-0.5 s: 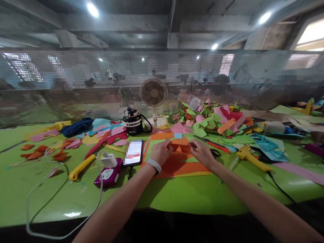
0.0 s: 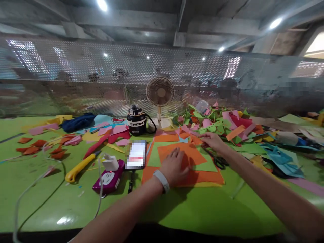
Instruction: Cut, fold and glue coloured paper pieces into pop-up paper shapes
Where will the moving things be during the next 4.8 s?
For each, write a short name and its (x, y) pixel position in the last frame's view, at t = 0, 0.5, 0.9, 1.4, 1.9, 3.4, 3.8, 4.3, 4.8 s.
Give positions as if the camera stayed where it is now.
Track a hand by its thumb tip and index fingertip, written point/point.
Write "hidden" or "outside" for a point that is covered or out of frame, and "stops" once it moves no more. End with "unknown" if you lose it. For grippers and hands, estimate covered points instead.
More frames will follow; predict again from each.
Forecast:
orange glasses-shaped paper cutout: (196, 140) (188, 136) (186, 134) (183, 130) (176, 143) (180, 153) (179, 156) stops
left hand: (191, 167)/(184, 151) (198, 181)/(190, 159) (196, 181)/(191, 164) (190, 168)/(186, 152) (178, 144)/(178, 147) (175, 153)/(170, 157) (174, 153)/(171, 153) (172, 146)/(166, 154) (174, 148)/(168, 156)
right hand: (201, 139)/(199, 138) (191, 141)/(190, 134) (193, 135)/(192, 135) (191, 124)/(190, 127) (176, 146)/(174, 134) (185, 153)/(189, 154) (184, 154)/(187, 155) (196, 142)/(196, 145) (223, 146)/(219, 145)

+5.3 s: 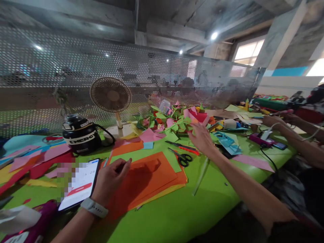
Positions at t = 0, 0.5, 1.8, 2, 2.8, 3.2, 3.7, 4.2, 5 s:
long orange paper strip: (194, 124) (186, 141) (153, 179) (153, 177) (147, 181) (148, 179) (146, 179) (132, 185) (134, 190)
left hand: (131, 161)/(127, 172) (160, 177)/(148, 143) (146, 183)/(153, 178) (147, 185)/(148, 188) (135, 188)/(131, 194) (129, 190)/(125, 195) (126, 193)/(120, 197) (126, 193)/(122, 198) (155, 236)/(142, 186)
right hand: (190, 133)/(188, 127) (198, 135)/(196, 130) (159, 177)/(160, 179) (159, 179)/(162, 180) (159, 180)/(162, 180) (165, 175)/(168, 175) (165, 176)/(169, 176) (138, 193)/(141, 185) (141, 186)/(140, 188)

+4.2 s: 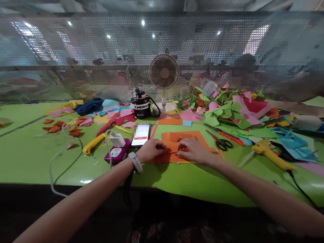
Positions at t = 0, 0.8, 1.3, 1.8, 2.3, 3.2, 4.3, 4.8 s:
long orange paper strip: (173, 148) (173, 152) (173, 151) (173, 151) (174, 150) (181, 150) (183, 150) (184, 151)
left hand: (169, 151)/(165, 153) (190, 185)/(181, 150) (196, 187)/(181, 150) (196, 189)/(181, 150) (195, 184)/(179, 152) (193, 175)/(178, 151) stops
right hand: (177, 155)/(180, 151) (179, 151)/(178, 153) (180, 152)/(177, 153) (181, 152)/(177, 153) (179, 152)/(177, 153) (199, 154)/(199, 154) (202, 152)/(205, 153) (208, 152)/(211, 153)

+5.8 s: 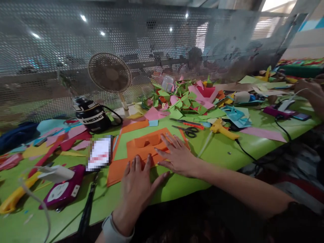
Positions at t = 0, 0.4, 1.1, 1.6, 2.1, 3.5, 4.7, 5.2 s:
long orange paper strip: (153, 155) (152, 155) (154, 152) (157, 151) (157, 150) (158, 150) (159, 149) (156, 151)
left hand: (164, 173)/(148, 156) (165, 172)/(150, 155) (165, 172)/(149, 155) (168, 174)/(154, 154) (174, 168)/(156, 152) (184, 168)/(164, 149) (185, 167)/(164, 148) (180, 169)/(149, 153)
right hand: (159, 163)/(156, 148) (155, 166)/(151, 154) (185, 127)/(187, 112) (168, 149)/(168, 146) (167, 149)/(170, 148) (174, 144)/(173, 142) (172, 156)/(167, 145) (169, 161)/(164, 148)

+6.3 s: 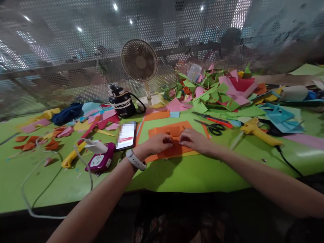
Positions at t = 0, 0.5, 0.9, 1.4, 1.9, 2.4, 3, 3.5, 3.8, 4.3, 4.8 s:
long orange paper strip: (175, 142) (174, 144) (173, 143) (170, 145) (168, 146) (167, 146) (167, 145) (168, 146) (168, 147) (173, 147) (176, 145)
left hand: (172, 145)/(173, 146) (169, 146)/(168, 149) (168, 148)/(162, 153) (164, 148)/(158, 154) (156, 150)/(151, 155) (150, 152)/(145, 154) (207, 166)/(181, 139) (200, 168)/(170, 144) (185, 169)/(157, 151) (190, 167)/(174, 141) (191, 171)/(174, 143)
right hand: (180, 144)/(180, 144) (180, 143)/(180, 144) (180, 143)/(181, 144) (180, 143)/(181, 143) (180, 143)/(181, 144) (179, 143)/(180, 144) (183, 144)/(181, 145) (183, 144)/(181, 145) (183, 145)/(181, 145) (179, 145)/(181, 143) (193, 146)/(203, 141)

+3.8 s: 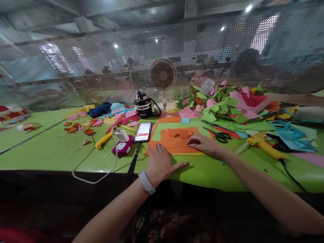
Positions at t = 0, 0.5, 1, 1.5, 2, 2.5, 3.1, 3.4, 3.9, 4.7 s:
long orange paper strip: (176, 146) (180, 146) (183, 145) (183, 145) (184, 146) (185, 145) (185, 145) (182, 148) (184, 148) (187, 145)
left hand: (189, 164)/(166, 147) (193, 163)/(182, 141) (193, 168)/(182, 144) unknown
right hand: (190, 146)/(188, 146) (186, 145)/(188, 144) (198, 148)/(207, 145) (189, 147)/(200, 147) (207, 149)/(221, 149) (188, 148)/(198, 148) (188, 149)/(198, 148) (191, 149)/(202, 148) (207, 149)/(219, 150) (221, 130)/(219, 128)

